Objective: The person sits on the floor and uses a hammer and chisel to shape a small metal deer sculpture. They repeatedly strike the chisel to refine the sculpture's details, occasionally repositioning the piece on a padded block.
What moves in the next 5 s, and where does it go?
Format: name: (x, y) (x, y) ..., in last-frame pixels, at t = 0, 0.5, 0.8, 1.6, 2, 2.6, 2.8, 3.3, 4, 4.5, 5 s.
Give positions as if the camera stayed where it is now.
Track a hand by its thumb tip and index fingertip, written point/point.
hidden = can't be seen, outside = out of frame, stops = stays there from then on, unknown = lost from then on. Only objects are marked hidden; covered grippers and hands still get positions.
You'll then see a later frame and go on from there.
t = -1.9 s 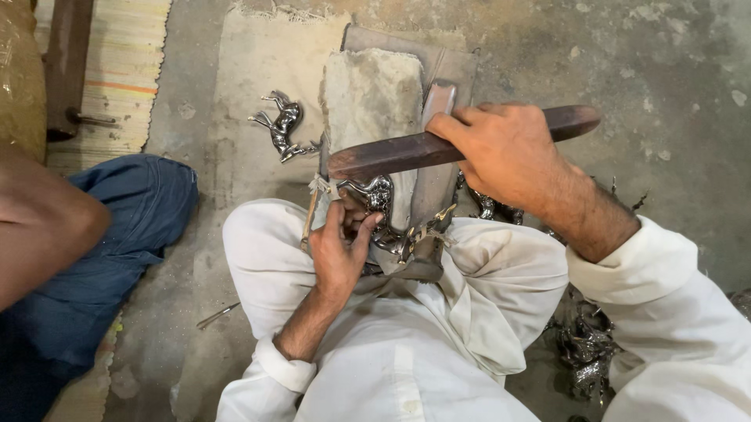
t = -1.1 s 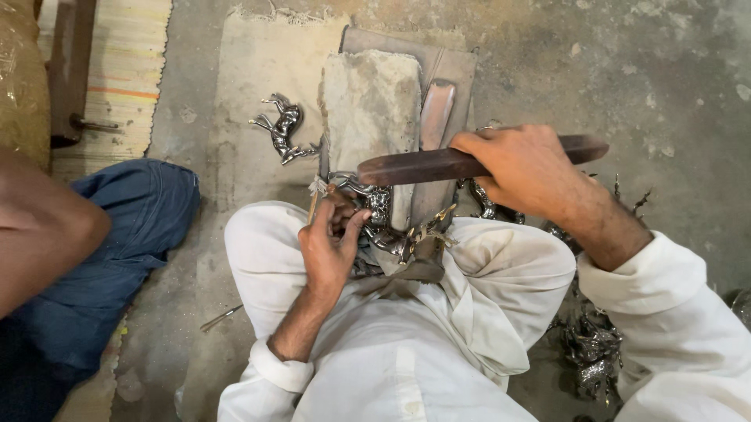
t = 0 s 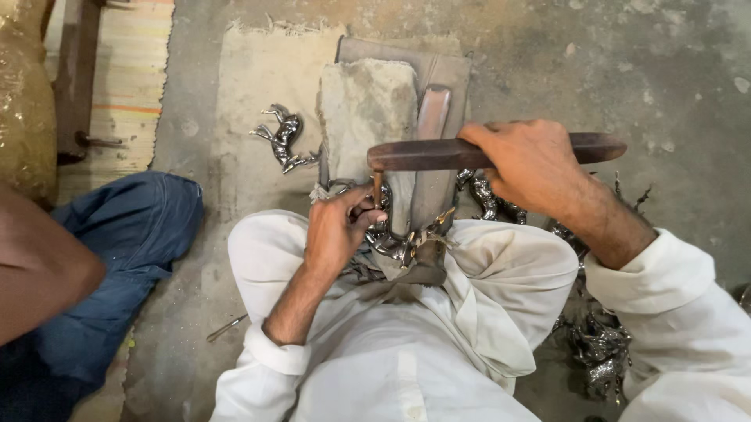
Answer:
dark wooden mallet stick: (495, 152) (502, 179) (530, 190) (509, 242) (515, 237) (474, 249) (476, 251) (498, 254) (512, 252) (501, 238) (497, 237)
small brown chisel: (378, 195) (399, 203) (401, 211) (412, 219) (408, 217) (413, 221) (415, 220) (416, 227) (414, 217) (412, 215) (400, 206)
left hand: (383, 215)/(375, 190) (394, 226)/(397, 207) (391, 231)/(398, 210) (391, 233)/(411, 217) (394, 234)/(407, 214) (398, 238)/(409, 217) (396, 235)/(413, 218) (386, 234)/(412, 224) (391, 227)/(408, 216) (398, 232)/(407, 214) (392, 223)/(399, 205)
right hand: (491, 167)/(469, 141) (499, 198)/(507, 172) (498, 207)/(514, 185) (482, 245)/(497, 229) (491, 237)/(510, 220) (458, 265)/(472, 246) (463, 262)/(475, 242) (491, 265)/(498, 237) (487, 246)/(505, 235) (498, 253)/(502, 219) (493, 251)/(492, 219)

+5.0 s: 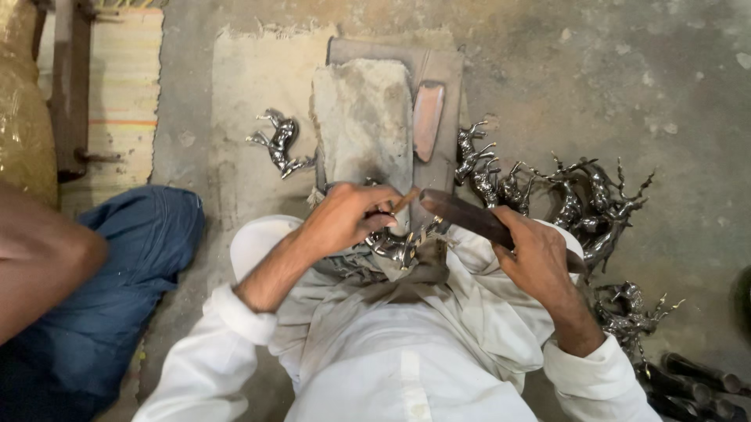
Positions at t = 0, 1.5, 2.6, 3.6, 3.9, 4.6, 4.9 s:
dark wooden mallet stick: (500, 231) (448, 163) (495, 211) (490, 205) (462, 170) (510, 181) (521, 178)
small brown chisel: (400, 205) (354, 209) (406, 207) (364, 202) (369, 205) (401, 192) (412, 200)
left hand: (393, 223)/(398, 204) (374, 218)/(357, 204) (397, 227)/(407, 202) (381, 215)/(365, 202) (382, 220)/(368, 200) (397, 219)/(398, 194) (401, 222)/(412, 196)
right hand: (496, 245)/(494, 212) (456, 179)/(446, 139) (499, 230)/(496, 201) (487, 219)/(482, 191) (473, 185)/(456, 151) (505, 194)/(492, 161) (503, 199)/(521, 179)

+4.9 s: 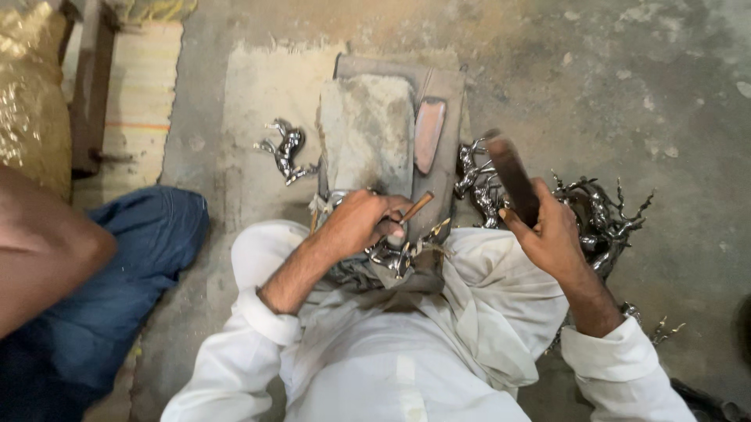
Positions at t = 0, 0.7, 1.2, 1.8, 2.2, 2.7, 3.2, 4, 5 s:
dark wooden mallet stick: (521, 193) (484, 235) (459, 217) (472, 219) (457, 201) (440, 168) (418, 156) (396, 154) (492, 158)
small brown chisel: (412, 211) (364, 209) (354, 208) (381, 215) (363, 224) (349, 233) (350, 231) (353, 231) (387, 210)
left hand: (401, 232)/(412, 207) (378, 232)/(367, 213) (377, 230)/(363, 210) (389, 235)/(377, 212) (378, 238)/(362, 218) (375, 238)/(360, 235) (375, 236)/(356, 239) (377, 238)/(363, 232) (394, 235)/(384, 216)
right hand: (503, 214)/(521, 195) (473, 259)/(478, 233) (453, 236)/(459, 210) (467, 234)/(466, 208) (455, 219)/(443, 183) (423, 179)/(391, 169) (393, 175)/(374, 167) (406, 174)/(371, 143) (484, 174)/(450, 151)

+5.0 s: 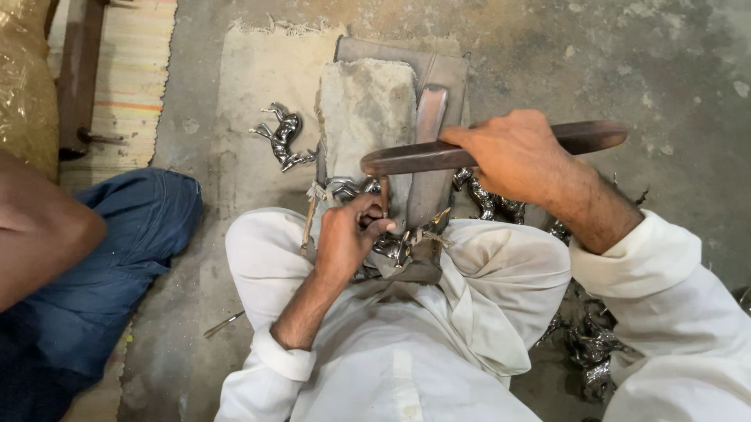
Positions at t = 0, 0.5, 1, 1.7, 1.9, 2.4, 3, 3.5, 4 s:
dark wooden mallet stick: (493, 149) (516, 210) (513, 255) (500, 264) (519, 260) (516, 261) (485, 236) (467, 175) (462, 175)
small brown chisel: (385, 199) (414, 211) (414, 213) (428, 231) (428, 232) (425, 229) (380, 219) (366, 217) (364, 212)
left hand: (391, 224)/(382, 205) (401, 235)/(411, 215) (406, 236)/(413, 214) (405, 243)/(422, 228) (403, 241)/(426, 230) (402, 243)/(417, 228) (376, 232)/(383, 211) (377, 232)/(365, 223) (377, 228)/(364, 219)
right hand: (484, 165)/(451, 141) (506, 223)/(504, 190) (503, 264)/(499, 234) (492, 271)/(503, 247) (493, 266)/(510, 254) (488, 266)/(502, 254) (471, 244)/(483, 222) (468, 194)/(453, 157) (455, 191)/(442, 157)

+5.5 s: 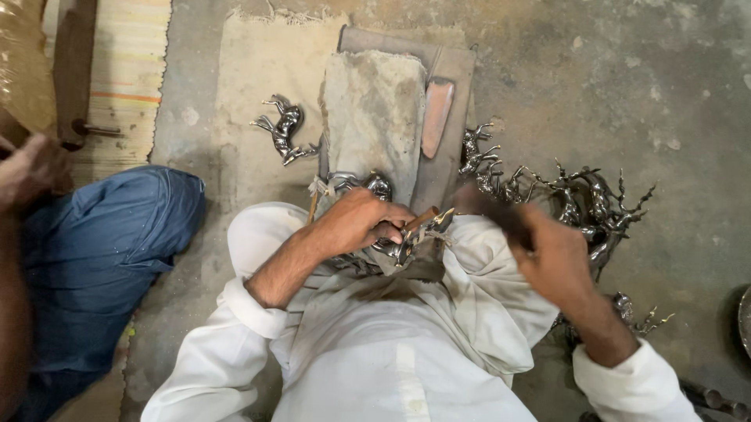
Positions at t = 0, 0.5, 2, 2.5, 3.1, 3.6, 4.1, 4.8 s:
dark wooden mallet stick: (514, 223) (496, 247) (468, 150) (473, 144) (459, 137) (515, 174) (531, 184) (489, 234)
small brown chisel: (418, 222) (410, 220) (367, 204) (356, 205) (363, 205) (398, 196) (405, 199) (411, 208)
left hand: (399, 239)/(415, 223) (399, 239)/(405, 220) (382, 223)/(369, 213) (379, 223)/(364, 221) (383, 222)/(367, 215) (398, 223)/(391, 205) (402, 224)/(399, 206) (403, 234)/(405, 207)
right hand: (509, 237)/(514, 213) (489, 261)/(498, 240) (462, 167)/(428, 136) (466, 163)/(436, 140) (457, 158)/(421, 130) (508, 190)/(483, 152) (506, 213)/(512, 185) (476, 254)/(487, 225)

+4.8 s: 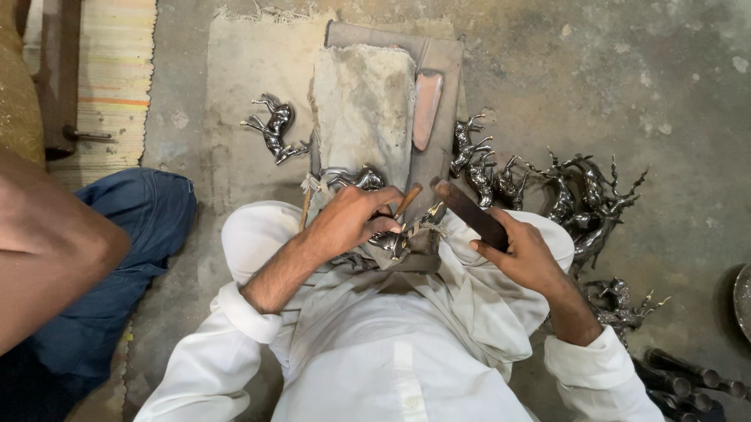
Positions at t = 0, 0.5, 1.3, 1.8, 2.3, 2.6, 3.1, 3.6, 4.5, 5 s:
dark wooden mallet stick: (485, 225) (505, 219) (515, 214) (471, 160) (474, 156) (468, 150) (501, 148) (519, 174) (533, 208) (508, 236)
small brown chisel: (406, 203) (413, 211) (379, 199) (368, 209) (358, 211) (359, 212) (385, 197) (401, 206) (412, 214) (421, 225)
left hand: (399, 229)/(400, 201) (402, 232)/(407, 210) (384, 223)/(374, 206) (381, 225)/(366, 216) (377, 223)/(357, 224) (380, 223)/(362, 221) (392, 220)/(381, 204) (400, 227)/(389, 210) (403, 234)/(405, 213) (398, 236)/(420, 219)
right hand: (472, 245)/(482, 216) (509, 237)/(504, 201) (492, 235)/(502, 214) (469, 178)/(443, 146) (466, 171)/(446, 148) (461, 162)/(432, 141) (498, 166)/(470, 132) (512, 191)/(520, 166) (509, 223)/(523, 206) (511, 249)/(512, 221)

